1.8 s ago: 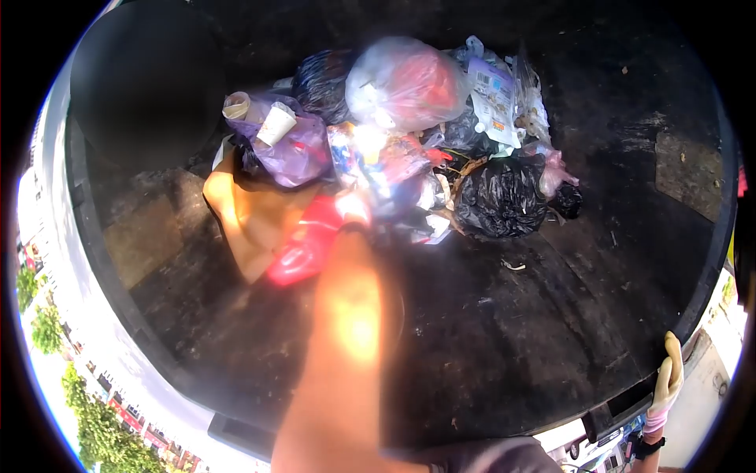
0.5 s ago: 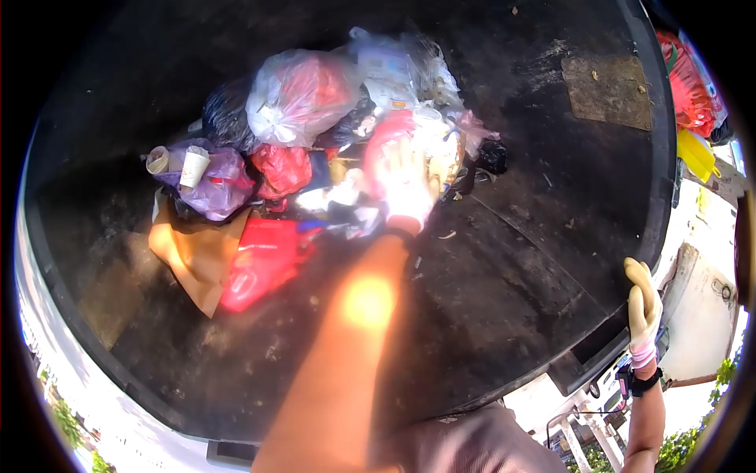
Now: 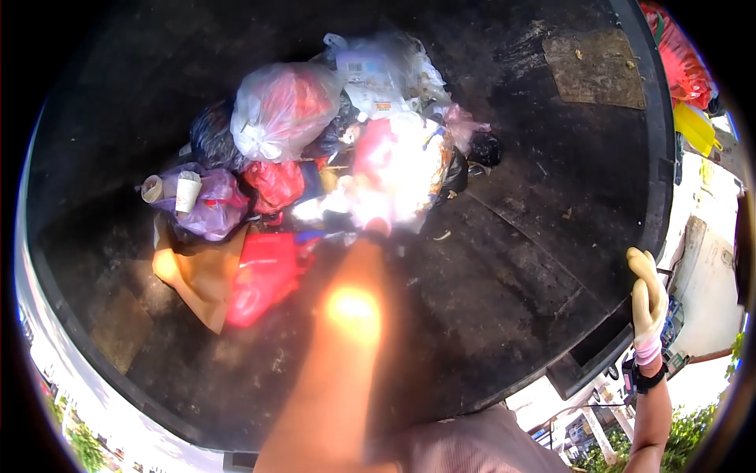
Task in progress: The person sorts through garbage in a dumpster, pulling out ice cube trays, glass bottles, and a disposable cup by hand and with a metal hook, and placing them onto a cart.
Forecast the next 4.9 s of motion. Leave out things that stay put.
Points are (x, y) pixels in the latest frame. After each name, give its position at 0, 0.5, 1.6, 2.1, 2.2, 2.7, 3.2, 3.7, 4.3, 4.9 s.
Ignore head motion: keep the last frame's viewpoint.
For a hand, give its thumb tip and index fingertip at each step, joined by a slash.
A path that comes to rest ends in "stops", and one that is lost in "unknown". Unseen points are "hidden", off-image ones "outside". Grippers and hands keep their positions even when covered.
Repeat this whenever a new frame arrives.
clear bag of red and mixed trash: (402, 163) (409, 170) (437, 132) stops
translucent white bag with red contents: (286, 110) (286, 110) (287, 108) (293, 115) (295, 122) (358, 189) (365, 181) (424, 200) (457, 199) (483, 185)
left hand: (391, 183)/(366, 173) (404, 198)/(400, 196) (284, 127)/(255, 118) (305, 138)/(304, 138) (323, 150)/(321, 149) (372, 188)/(371, 185) (428, 210)/(422, 198) (522, 242)/(519, 219) (441, 184)/(430, 155) (435, 163)/(427, 165)
right hand: (644, 284)/(635, 264) (643, 284)/(633, 264) (641, 282)/(631, 266) (638, 282)/(628, 267) (638, 283)/(629, 267) (641, 285)/(630, 268) (625, 300)/(623, 258) (468, 222)/(454, 186) (504, 204)/(504, 196) (548, 177)/(541, 171)

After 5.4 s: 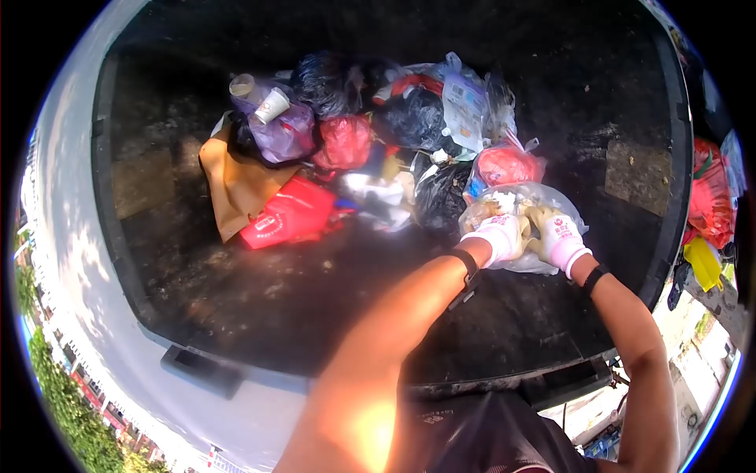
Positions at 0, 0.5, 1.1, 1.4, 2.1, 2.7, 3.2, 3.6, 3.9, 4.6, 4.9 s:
translucent white bag with red contents: (522, 222) (524, 229) (528, 230) (526, 219) (505, 207) (524, 214) (522, 212) (522, 211) (536, 200) (537, 210) (537, 210)
left hand: (525, 238)/(523, 234) (519, 236)/(517, 210) (505, 265)/(513, 252) (515, 247)/(515, 242) (549, 243)/(543, 243) (536, 261)/(537, 247) (504, 251)/(499, 236) (514, 239)/(512, 238) (567, 223)/(571, 215) (431, 144)/(410, 122) (432, 129)/(414, 111)
right hand: (529, 239)/(529, 215) (537, 240)/(531, 241) (531, 293)/(526, 291) (557, 267)/(549, 265) (541, 259)/(546, 248) (573, 251)/(569, 241) (568, 258)/(564, 248) (553, 249)/(558, 247) (618, 222)/(626, 195) (668, 235)/(687, 228) (673, 250)/(689, 240)

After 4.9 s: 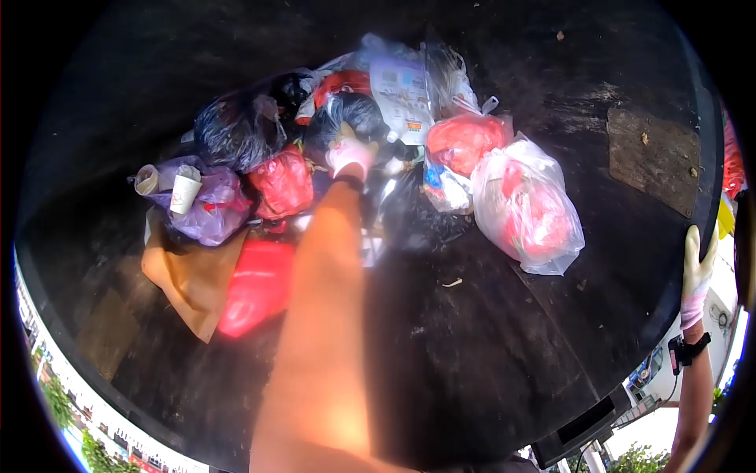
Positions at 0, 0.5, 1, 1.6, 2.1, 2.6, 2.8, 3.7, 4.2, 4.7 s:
dark gray trash bag: (347, 123) (361, 166) (381, 224) (404, 117) (382, 107) stops
long metal hook: hidden hidden hidden hidden hidden hidden hidden hidden (355, 424) (199, 311)
left hand: (372, 142)/(343, 126) (383, 205)/(379, 202) (404, 250)/(405, 258) (458, 140)/(452, 134) (492, 249)/(486, 224) (559, 390)/(557, 355) outside/(562, 448) outside outside outside
right hand: (695, 236)/(711, 221) (692, 230)/(708, 214) (694, 226)/(711, 210) (699, 238)/(715, 217) (705, 256)/(719, 230) (717, 270)/(722, 230) unknown

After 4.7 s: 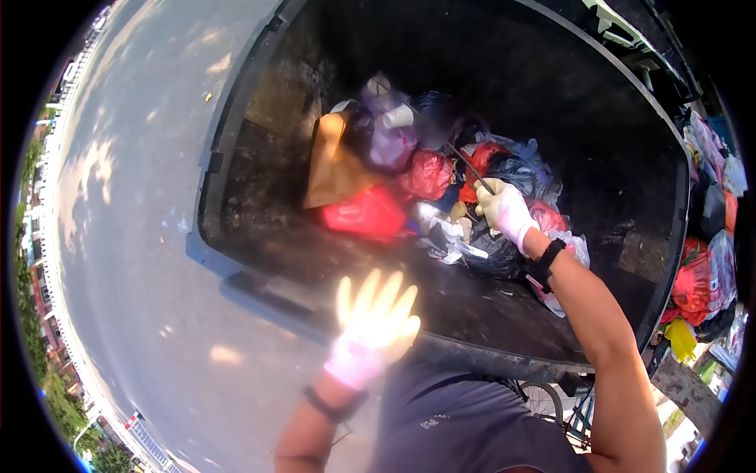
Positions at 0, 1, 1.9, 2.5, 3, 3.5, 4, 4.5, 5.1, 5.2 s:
long metal hook: (463, 158) (495, 232) (564, 299) (562, 318) (555, 283) (573, 262) (552, 293) (555, 270) (536, 251) (529, 254)
light purple trash bag: (387, 134) (395, 139) (449, 195) (439, 229) (453, 222) (440, 226) (435, 235) (428, 224) (438, 222) (437, 223)
white paper cup: (398, 117) (441, 163) (469, 167) stops
left hand: (412, 323)/(409, 292) (399, 306)/(405, 276) (462, 224)/(473, 221) (449, 249)/(446, 246) (441, 231)/(435, 224) (468, 207)/(459, 197) (420, 241)/(419, 237) (415, 217)/(405, 209) (454, 226)/(467, 218) (453, 230)/(468, 223)
right hand: (479, 186)/(476, 189) (524, 276)/(523, 289) (630, 386)/(623, 379) (611, 380)/(607, 368) (607, 338)/(598, 337) (612, 335)/(602, 337) (600, 358)/(596, 346) (597, 345)/(594, 335) (575, 322)/(571, 312) (571, 322)/(567, 311)

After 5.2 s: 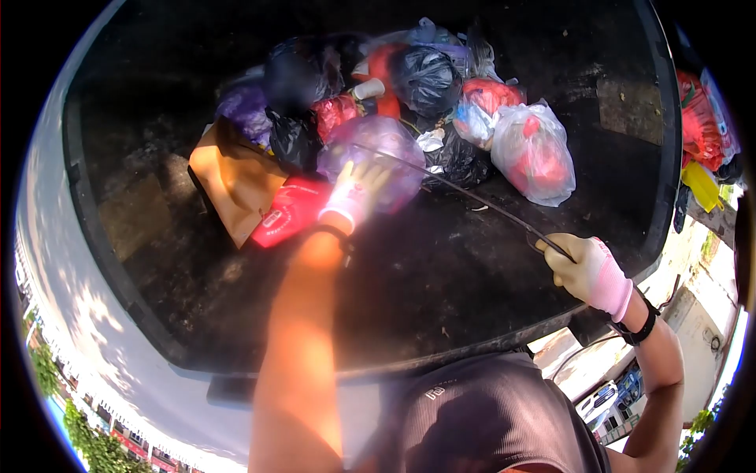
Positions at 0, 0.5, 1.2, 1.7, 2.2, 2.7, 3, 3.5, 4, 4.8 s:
long metal hook: (467, 192) (483, 193) (559, 206) (589, 131) (502, 101) (334, 65) (378, 97) (492, 123) (495, 117) (372, 177)
light purple trash bag: (373, 163) (371, 170) (372, 166) (379, 169) (421, 162) (433, 156) (428, 152) (435, 149) (438, 141) (438, 141)
blue-black trash bag: (302, 73) (302, 73) (302, 73) (302, 73) (302, 73) (302, 73) (307, 75) (351, 72) (348, 64) (345, 62)
left hand: (373, 188)/(386, 169) (357, 204)/(364, 194) (348, 196)/(352, 183) (397, 211)/(395, 207) (496, 177)/(496, 174) (472, 194)/(467, 168) (433, 190)/(426, 175) (417, 178)/(409, 171) (393, 167)/(384, 164) (281, 147)/(260, 162)
right hand: (558, 267)/(548, 250) (580, 252)/(571, 244) (645, 281)/(640, 268) (658, 259)/(648, 256) (627, 229)/(614, 228) (388, 78)/(391, 76) (430, 124)/(440, 121) (577, 187)/(583, 189) (566, 185)/(569, 185) (425, 205)/(433, 207)

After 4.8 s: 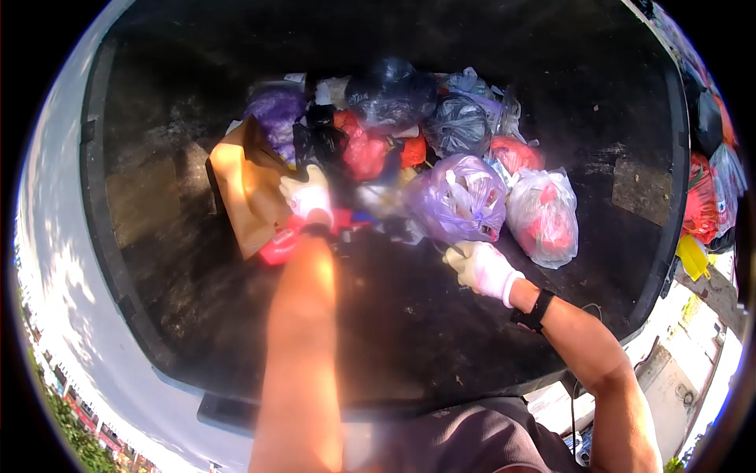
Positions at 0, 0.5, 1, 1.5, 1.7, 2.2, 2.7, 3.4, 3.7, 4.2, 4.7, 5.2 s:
long metal hook: (408, 222) (417, 262) (350, 124) (351, 135) (285, 127) (333, 147) (461, 260) (591, 402) (597, 410) (607, 383) (610, 326) (604, 302)
small black trash bag: (319, 145) (315, 191) (359, 203) (359, 200) (364, 221) (332, 187) (258, 178) (497, 287) (616, 309) (646, 302) (627, 316) (625, 317)
clear plastic cup with red lid: hidden hidden hidden hidden (241, 101) (209, 95) (201, 148) (667, 367) (689, 348) (686, 305) hidden hidden
left hand: (313, 167)/(286, 176) (290, 234)/(284, 223) (326, 244)/(327, 240) (334, 229)/(334, 228) (335, 218)/(336, 218) (281, 194)/(281, 191) (206, 178)/(211, 164) (728, 276)/(685, 210) (724, 327)/(708, 287) (676, 338)/(684, 322) (637, 355)/(643, 348) (638, 350)/(644, 343)
right hand: (454, 260)/(459, 262) (505, 322)/(500, 328) (407, 163)/(413, 158) (356, 153)/(346, 161) (311, 156)/(296, 167) (430, 212)/(405, 230) (574, 364)/(547, 382) (584, 454)/(570, 458) (578, 455)/(567, 458) (572, 437)/(567, 438) (592, 354)/(587, 352) (585, 326)/(582, 328)

